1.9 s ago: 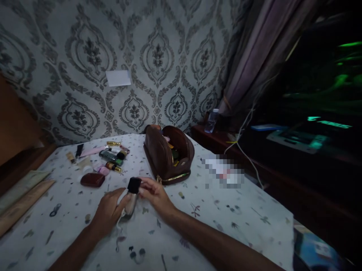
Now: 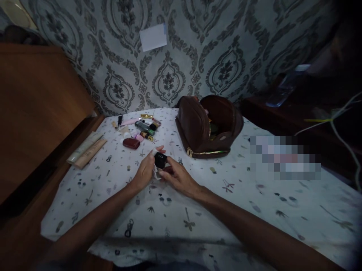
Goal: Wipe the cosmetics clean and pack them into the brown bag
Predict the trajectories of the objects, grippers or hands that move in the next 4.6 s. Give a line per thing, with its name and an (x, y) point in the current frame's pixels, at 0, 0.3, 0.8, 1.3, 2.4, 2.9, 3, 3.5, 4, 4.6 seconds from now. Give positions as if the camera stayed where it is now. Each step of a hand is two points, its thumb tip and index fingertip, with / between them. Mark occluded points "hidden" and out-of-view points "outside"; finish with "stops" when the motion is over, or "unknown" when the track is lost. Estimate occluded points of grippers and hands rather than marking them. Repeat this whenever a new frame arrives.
white wipe: (154, 167) (155, 174) (151, 165) (165, 160) (154, 159) (161, 179) (160, 178) (148, 161) (144, 163) (155, 169)
left hand: (153, 153)/(164, 150) (164, 188)/(163, 166) (151, 167)/(153, 166) (156, 162)/(172, 153) (142, 165)/(155, 156) (149, 187)/(166, 181) (148, 187)/(166, 182) (149, 164)/(153, 158) (151, 164)/(151, 160) (157, 169)/(161, 168)
right hand: (158, 171)/(159, 166) (159, 166)/(159, 161) (157, 172)/(164, 162) (158, 174)/(159, 160) (159, 169)/(164, 165) (163, 162)/(162, 159) (160, 168)/(160, 160) (160, 172)/(156, 163) (157, 177)/(156, 165) (161, 173)/(166, 159)

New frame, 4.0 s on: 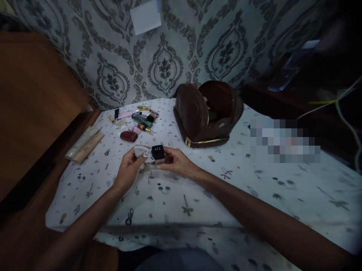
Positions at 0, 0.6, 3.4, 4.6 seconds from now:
foundation bottle with black square cap: (158, 155) (165, 153) hidden hidden
white wipe: (142, 154) (153, 160) hidden hidden
left hand: (149, 155)/(149, 151) (156, 159)/(160, 158) unknown
right hand: (155, 168)/(155, 156) (159, 163)/(164, 149) (236, 108)/(234, 111) (165, 153)/(158, 156)

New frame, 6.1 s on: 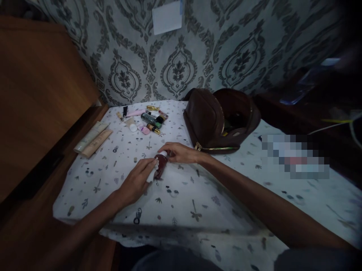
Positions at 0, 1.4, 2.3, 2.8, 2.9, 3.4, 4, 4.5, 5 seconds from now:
white wipe: (153, 170) (148, 168) (153, 164) (145, 159) (146, 158) (147, 153) (150, 154) (163, 168) (172, 166)
dark red bottle with white cap: (161, 165) (160, 162) (157, 156) (149, 153) (150, 151) (152, 147) (164, 146) (172, 160) (189, 171)
left hand: (150, 175)/(161, 160) (140, 173)/(150, 154) (144, 170)/(153, 149) (139, 167)/(144, 146) (140, 168)/(145, 146) (144, 161)/(148, 142) (151, 145)/(158, 147) (166, 150)/(167, 161) (184, 157)/(181, 163)
right hand: (168, 159)/(158, 154) (165, 161)/(167, 159) (157, 156)/(155, 152) (150, 154)/(147, 149) (149, 151)/(149, 147) (152, 147)/(151, 144) (170, 145)/(174, 139) (168, 159)/(170, 154) (179, 174)/(183, 170)

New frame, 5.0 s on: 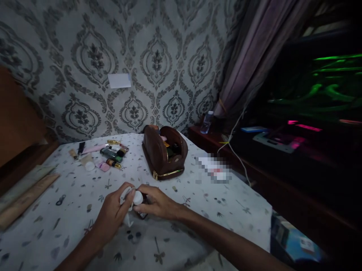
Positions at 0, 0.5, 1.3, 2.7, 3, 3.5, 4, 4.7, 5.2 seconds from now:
white wipe: (127, 202) (134, 198) (174, 172) hidden hidden hidden hidden (169, 179) (167, 175)
dark red bottle with white cap: (139, 203) (145, 203) (197, 150) hidden (177, 153) (177, 153) hidden hidden (179, 152)
left hand: (136, 190)/(136, 197) (142, 191)/(138, 195) (174, 174)/(176, 159) (172, 186)/(175, 164) (171, 186)/(175, 164) (171, 184)/(173, 162) (170, 186)/(172, 162) (169, 182)/(172, 159) (163, 177)/(170, 159)
right hand: (133, 210)/(138, 203) (140, 209)/(145, 198) (205, 148)/(202, 141) (174, 147)/(171, 145) (177, 154)/(174, 152) (175, 154)/(173, 150) (167, 156)/(162, 150) (174, 157)/(169, 150) (188, 174)/(183, 171)

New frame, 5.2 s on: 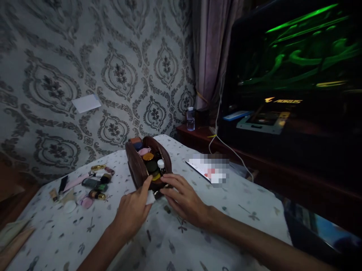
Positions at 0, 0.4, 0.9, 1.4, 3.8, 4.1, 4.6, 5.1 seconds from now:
white wipe: (150, 198) (140, 219) (140, 210) hidden (109, 166) (111, 204) (101, 224) (96, 239)
slim reddish lip gloss tube: (110, 171) (110, 171) (110, 171) (110, 171) (115, 174) (114, 182) (111, 200) (108, 226)
left hand: (145, 202)/(150, 177) (139, 218)/(146, 203) (145, 217)/(149, 204) (140, 215)/(143, 206) (113, 165)/(115, 163) (116, 198)/(120, 193) (103, 215)/(104, 225) (95, 212)/(103, 220)
right hand: (167, 194)/(160, 193) (171, 202)/(163, 200) (163, 212)/(156, 215) (121, 196)/(117, 197) (121, 206)/(119, 193) (118, 218)/(118, 216) (116, 226)/(108, 225) (111, 231)/(106, 224)

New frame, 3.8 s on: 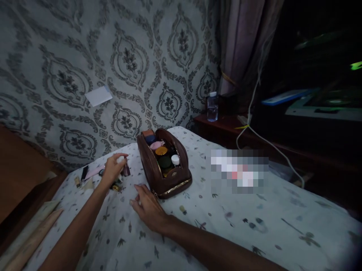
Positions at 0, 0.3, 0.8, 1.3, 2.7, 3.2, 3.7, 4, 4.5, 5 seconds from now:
white wipe: (120, 160) (122, 200) (111, 219) (107, 235) hidden hidden hidden hidden hidden hidden
slim reddish lip gloss tube: (127, 169) (125, 177) (122, 195) (118, 222) (125, 190) (125, 194) stops
small pink bottle: (102, 192) (102, 192) (102, 192) (102, 192) hidden (102, 211) stops
green bottle: (109, 176) (109, 176) (109, 176) (109, 176) (109, 176) (115, 180) (111, 186) (109, 187) (112, 186) (113, 186)
small dark bottle with gold cap: (111, 186) (111, 186) (111, 186) (111, 186) (111, 186) (113, 189) (107, 196) stops
left hand: (125, 160)/(127, 157) (126, 195)/(130, 189) (114, 211)/(115, 221) (104, 208)/(114, 216) (102, 200)/(104, 193) (103, 184)/(107, 177) (96, 188)/(105, 180) (91, 191)/(99, 183) (96, 191)/(108, 181) (95, 191)/(107, 183)
right hand: (132, 202)/(130, 189) (129, 213)/(129, 212) (127, 221)/(120, 219) (122, 227)/(118, 219) (126, 196)/(126, 190) (127, 196)/(126, 189) (127, 197)/(126, 190) stops

